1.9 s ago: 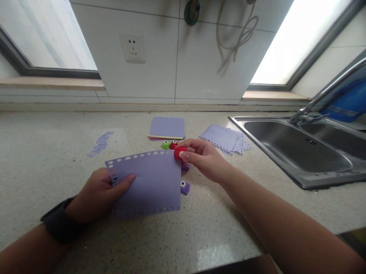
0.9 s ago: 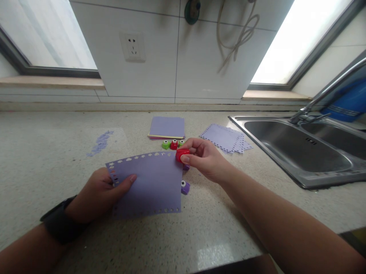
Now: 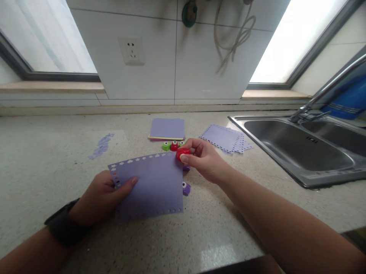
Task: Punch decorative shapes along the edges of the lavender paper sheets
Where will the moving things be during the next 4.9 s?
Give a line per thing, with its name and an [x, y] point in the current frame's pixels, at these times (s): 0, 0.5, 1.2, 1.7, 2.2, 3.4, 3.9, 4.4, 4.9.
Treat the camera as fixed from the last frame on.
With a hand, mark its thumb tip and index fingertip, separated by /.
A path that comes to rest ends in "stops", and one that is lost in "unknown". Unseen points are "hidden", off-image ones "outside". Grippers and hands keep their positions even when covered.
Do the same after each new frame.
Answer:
red craft punch: [183, 155] [186, 148] [187, 144] [187, 146] [185, 147] stops
left hand: [136, 180]/[132, 194] [137, 178]/[137, 188] [136, 176]/[137, 182] [136, 175]/[137, 181] [135, 176]/[136, 182] [134, 176]/[134, 184] stops
right hand: [178, 158]/[181, 154] [184, 146]/[184, 147] [188, 143]/[187, 141] [189, 146]/[187, 142] [184, 147]/[182, 146] stops

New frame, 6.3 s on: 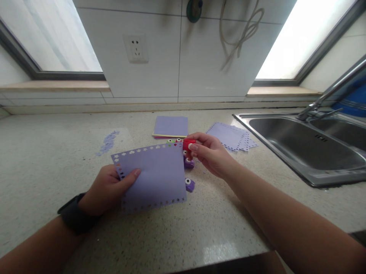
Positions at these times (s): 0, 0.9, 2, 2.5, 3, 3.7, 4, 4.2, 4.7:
red craft punch: [189, 145] [186, 148] [185, 149] [185, 150] [185, 151] [187, 155] [186, 155] [187, 153] [188, 148]
left hand: [139, 172]/[139, 181] [140, 174]/[136, 186] stops
right hand: [188, 146]/[186, 143] [184, 149]/[182, 147] [183, 152]/[180, 148] [183, 152]/[180, 148] [183, 154]/[180, 149] [183, 159]/[183, 151] [181, 160]/[183, 153] [182, 157]/[185, 151] [188, 146]/[187, 146]

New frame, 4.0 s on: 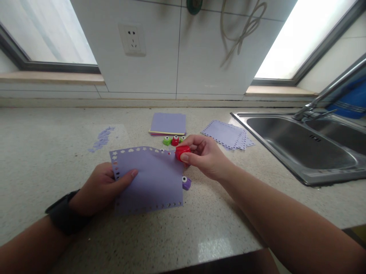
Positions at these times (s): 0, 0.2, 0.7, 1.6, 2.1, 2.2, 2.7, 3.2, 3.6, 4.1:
lavender paper sheet with punched edges: [149, 179] [149, 178] [148, 177] [147, 179] [152, 196] [152, 196] [156, 209] [169, 192] [176, 227] [174, 246]
red craft punch: [182, 153] [183, 151] [185, 145] [186, 152] hidden hidden hidden [188, 158] stops
left hand: [138, 172]/[130, 187] [138, 173]/[129, 189] [137, 173]/[134, 184] [136, 169]/[136, 175] [141, 175]/[141, 178] [141, 176]/[142, 178] [142, 180]/[145, 183] [145, 176]/[143, 168] [137, 196]/[160, 175] [143, 245]/[164, 244]
right hand: [177, 158]/[180, 150] [179, 155]/[182, 149] [185, 143]/[184, 144] [182, 157]/[182, 155] [186, 152]/[182, 146] [188, 151]/[186, 147] [194, 152]/[192, 154] [192, 158]/[193, 165] [180, 183]/[183, 188] [172, 218]/[174, 224]

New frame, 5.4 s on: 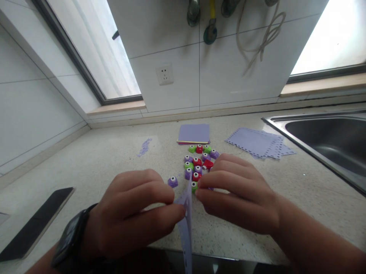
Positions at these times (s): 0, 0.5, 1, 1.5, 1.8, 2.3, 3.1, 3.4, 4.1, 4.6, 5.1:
lavender paper sheet with punched edges: [188, 217] [154, 219] [181, 195] [175, 201] [178, 156] [181, 160] [180, 164] [180, 165] [180, 166] [179, 167] [173, 158]
left hand: [169, 207]/[184, 215] [162, 168]/[165, 161] [166, 166]/[166, 159] [170, 161]/[170, 153] [154, 155]/[160, 161] [171, 167]/[172, 173] [173, 169]/[176, 174] [174, 169]/[177, 172] [174, 172]/[177, 174] [174, 171]/[179, 171] [168, 162]/[171, 160]
right hand: [202, 196]/[199, 204] [193, 183]/[196, 187] [191, 165]/[193, 175] [188, 170]/[191, 171] [200, 149]/[206, 152] [200, 150]/[204, 152] [198, 151]/[202, 154] [198, 152]/[203, 155] [197, 152]/[202, 156] [197, 153]/[202, 157] [204, 147]/[204, 152]

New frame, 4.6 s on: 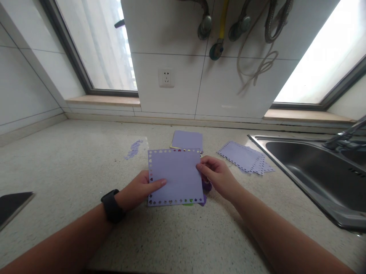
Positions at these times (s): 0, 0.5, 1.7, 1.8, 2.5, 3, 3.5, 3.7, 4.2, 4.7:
lavender paper sheet with punched edges: [174, 177] [167, 165] [164, 160] [164, 161] [155, 155] [155, 156] [170, 170] [171, 172] [174, 177] [177, 182]
green craft punch: [200, 158] [200, 158] [200, 158] [200, 158] [200, 158] [200, 158] [201, 156] [201, 155] [209, 149] [218, 156]
left hand: [169, 181]/[172, 181] [163, 171]/[165, 168] [159, 166]/[161, 161] [159, 166]/[161, 161] [155, 163]/[155, 155] [156, 162]/[156, 156] [165, 175]/[167, 173] [167, 176]/[168, 176] [168, 178]/[170, 179] [165, 183]/[165, 186]
right hand: [195, 165]/[199, 168] [202, 158]/[201, 163] [194, 180]/[195, 181] [194, 180]/[195, 181] [206, 161]/[203, 159] [200, 161]/[197, 156] [196, 164]/[194, 162] [201, 155]/[199, 154] [214, 149]/[213, 145] [212, 167]/[221, 150]

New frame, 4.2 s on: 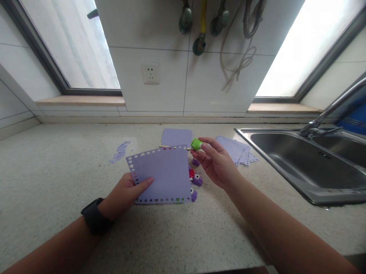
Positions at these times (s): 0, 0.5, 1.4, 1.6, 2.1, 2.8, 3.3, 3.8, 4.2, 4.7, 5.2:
lavender paper sheet with punched edges: [162, 176] [167, 181] [167, 184] [167, 184] [168, 182] [161, 181] [163, 188] stops
green craft punch: [196, 145] [205, 149] [209, 158] [209, 157] [204, 158] [193, 158] stops
left hand: [156, 178]/[159, 179] [154, 183]/[154, 186] [153, 177]/[154, 189] [153, 178]/[154, 189] [152, 178]/[153, 189] [154, 182]/[159, 185] [156, 183]/[156, 189] [155, 183]/[156, 187] [156, 182]/[157, 187] [156, 183]/[156, 190] [157, 183]/[155, 191]
right hand: [201, 144]/[200, 141] [199, 162]/[205, 144] [204, 175]/[207, 149] [203, 175]/[206, 150] [198, 174]/[198, 152] [190, 165]/[187, 155] [189, 163]/[189, 157] stops

